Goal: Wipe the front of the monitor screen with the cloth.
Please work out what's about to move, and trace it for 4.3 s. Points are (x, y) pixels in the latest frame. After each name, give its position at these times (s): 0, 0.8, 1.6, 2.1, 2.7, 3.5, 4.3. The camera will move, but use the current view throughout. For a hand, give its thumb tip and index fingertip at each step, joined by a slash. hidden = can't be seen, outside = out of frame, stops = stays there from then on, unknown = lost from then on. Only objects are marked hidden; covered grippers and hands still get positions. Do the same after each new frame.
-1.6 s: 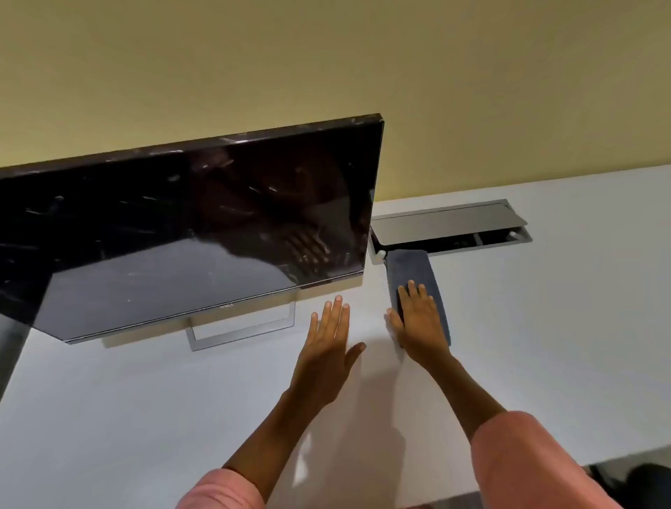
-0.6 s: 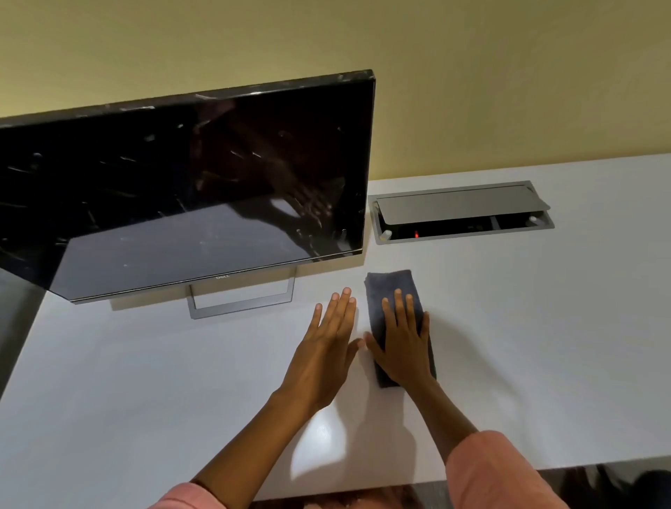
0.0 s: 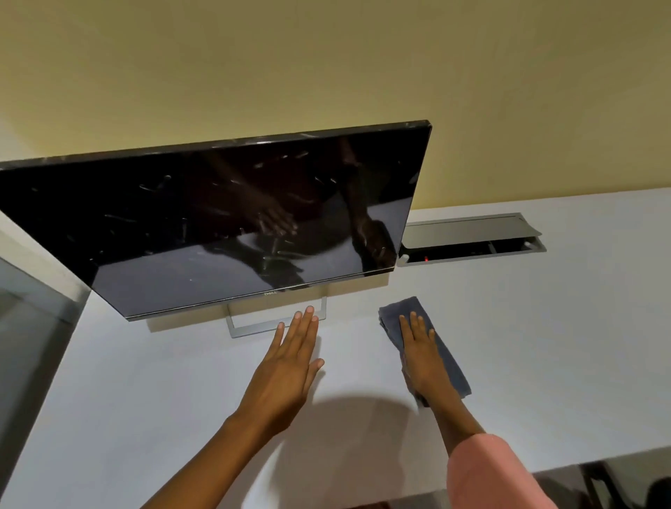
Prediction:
blue-gray cleaning cloth: (424, 349) (224, 366) (1, 217) (10, 196) (36, 192) (54, 189) (118, 188)
left hand: (323, 360)/(312, 313) (224, 339)/(239, 336) outside outside outside outside (32, 178)/(43, 153)
right hand: (405, 352)/(407, 311) (233, 386)/(224, 336) (84, 234)/outside (18, 210)/outside outside (40, 213)/outside (113, 189)/(56, 107)

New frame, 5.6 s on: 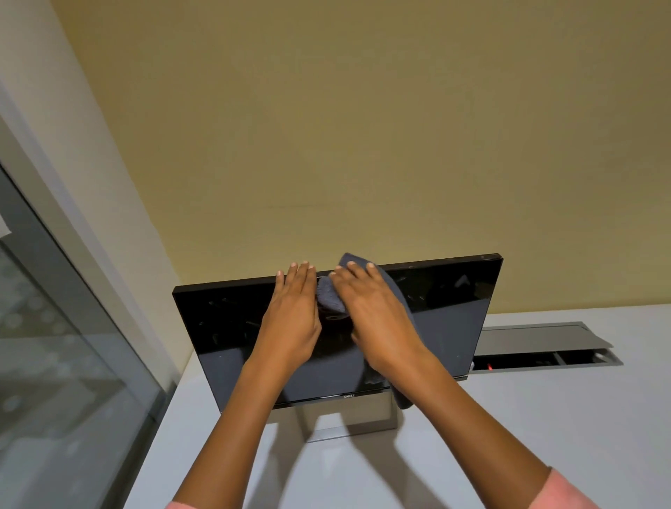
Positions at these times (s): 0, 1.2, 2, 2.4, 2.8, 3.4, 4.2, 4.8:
blue-gray cleaning cloth: (368, 301) (476, 298) (487, 303) (492, 318) (501, 337) (481, 369) (474, 385) (490, 375)
left hand: (308, 291)/(310, 254) (388, 281)/(384, 249) (449, 277)/(442, 250) (477, 277)/(469, 247) (489, 278)/(486, 249) (484, 280)/(485, 251) (476, 280)/(483, 250) (477, 279)/(483, 249)
right hand: (357, 310)/(330, 257) (477, 287)/(460, 242) (497, 277)/(485, 236) (510, 300)/(501, 267) (509, 315)/(507, 273) (487, 351)/(482, 317) (480, 367)/(474, 339) (496, 360)/(486, 325)

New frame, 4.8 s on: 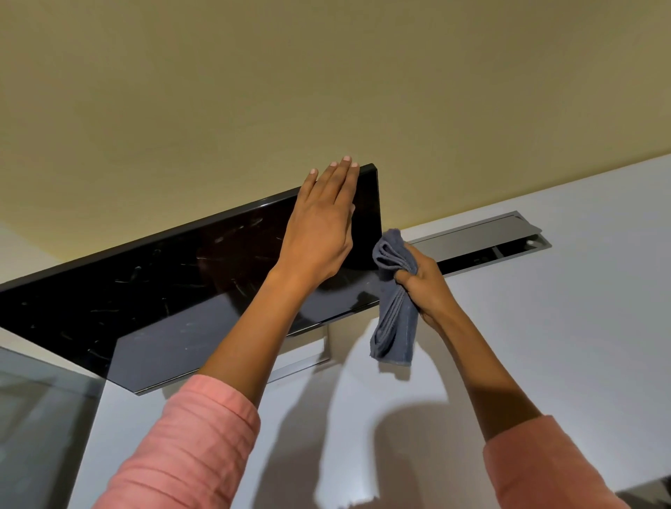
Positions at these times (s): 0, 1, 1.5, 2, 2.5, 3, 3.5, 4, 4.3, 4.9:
blue-gray cleaning cloth: (395, 297) (391, 285) (392, 324) (386, 231) (318, 231) (209, 261) (132, 285) (54, 328) outside (8, 334)
left hand: (345, 201)/(349, 162) (347, 204)/(349, 162) (316, 208)/(307, 171) (278, 220)/(262, 175) (205, 239)/(181, 198) (118, 269)/(90, 227) (19, 302)/outside outside (26, 311)/outside (37, 298)/outside
right hand: (401, 280)/(388, 245) (395, 264)/(382, 234) (398, 302)/(386, 276) (391, 210)/(376, 171) (297, 226)/(265, 177) (190, 268)/(146, 208) (93, 301)/(47, 245) outside outside (10, 271)/(53, 272)

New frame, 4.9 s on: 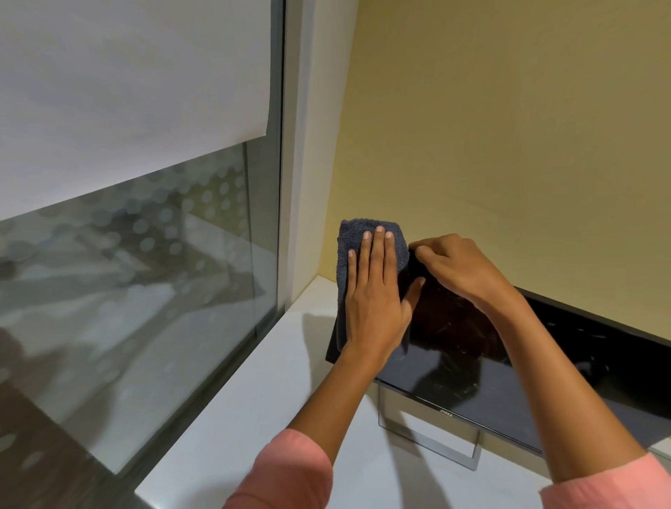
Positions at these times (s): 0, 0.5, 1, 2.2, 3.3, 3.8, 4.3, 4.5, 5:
blue-gray cleaning cloth: (370, 278) (372, 287) (364, 312) (335, 372) (344, 365) (339, 377) (334, 391) (335, 387) (365, 335)
left hand: (410, 272)/(384, 234) (367, 254)/(357, 223) (361, 294)/(338, 258) (333, 353)/(324, 314) (344, 346)/(323, 313) unknown
right hand: (422, 248)/(423, 260) (423, 255)/(415, 257) (416, 262)/(405, 242) (405, 286)/(404, 246) (398, 305)/(416, 247) (405, 306)/(417, 254) (409, 305)/(418, 254) (409, 307)/(418, 255) (381, 328)/(380, 301)

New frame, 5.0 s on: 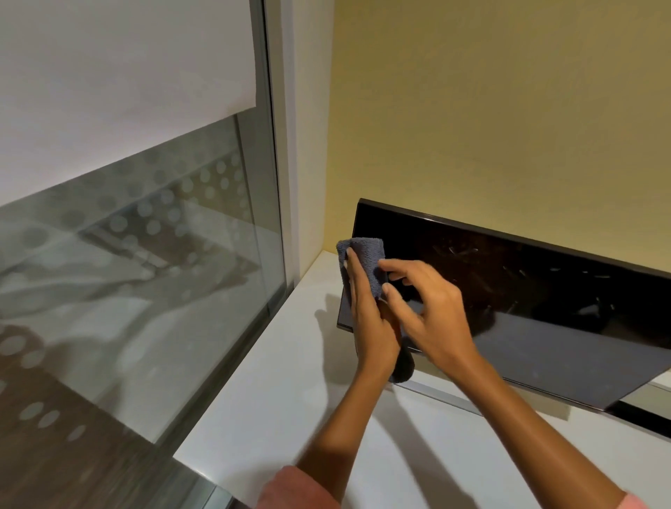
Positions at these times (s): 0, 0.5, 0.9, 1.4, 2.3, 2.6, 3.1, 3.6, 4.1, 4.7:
blue-gray cleaning cloth: (372, 294) (386, 287) (408, 277) (397, 270) (403, 271) (388, 283) (406, 271) (402, 279) (457, 307) (487, 282)
left hand: (384, 287)/(351, 252) (388, 290)/(374, 245) (374, 207)/(379, 184) (352, 218)/(381, 193) (362, 212)/(372, 180) (360, 208)/(369, 181) (352, 192)/(371, 190) (368, 208)/(371, 180) (385, 221)/(390, 202) (408, 217)/(397, 204)
right hand: (386, 283)/(383, 258) (411, 281)/(400, 270) (392, 251)/(383, 244) (397, 266)/(392, 236) (383, 272)/(388, 231) (360, 285)/(373, 244) (385, 278)/(406, 231) (397, 282)/(395, 239) (442, 315)/(471, 272) (478, 286)/(502, 241)

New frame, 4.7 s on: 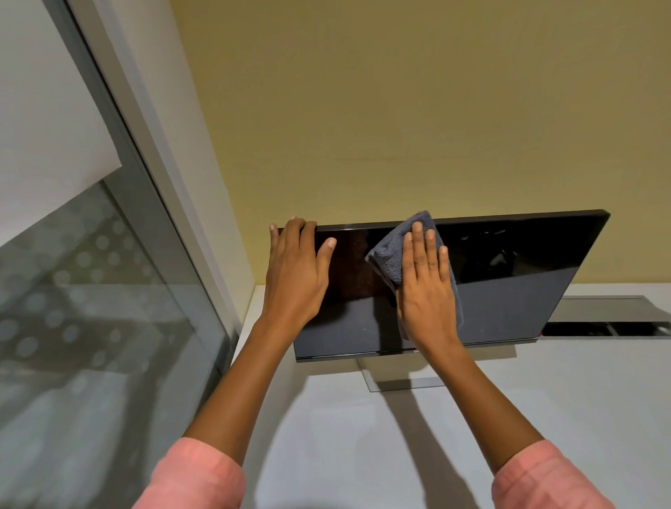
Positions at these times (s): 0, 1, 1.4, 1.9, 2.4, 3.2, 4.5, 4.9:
blue-gray cleaning cloth: (417, 271) (466, 270) (455, 297) (521, 271) (510, 285) (504, 299) (480, 299) (473, 327)
left hand: (329, 237)/(313, 225) (386, 237)/(369, 209) (434, 235)/(423, 206) (468, 226)/(455, 204) (496, 225)/(474, 204) (481, 224)/(477, 206) (451, 236)/(450, 204) (373, 239)/(365, 213)
right hand: (411, 277)/(417, 231) (457, 286)/(488, 234) (444, 308)/(471, 258) (512, 273)/(555, 239) (491, 289)/(532, 247) (500, 293)/(539, 271) (485, 277)/(524, 263) (456, 314)/(496, 300)

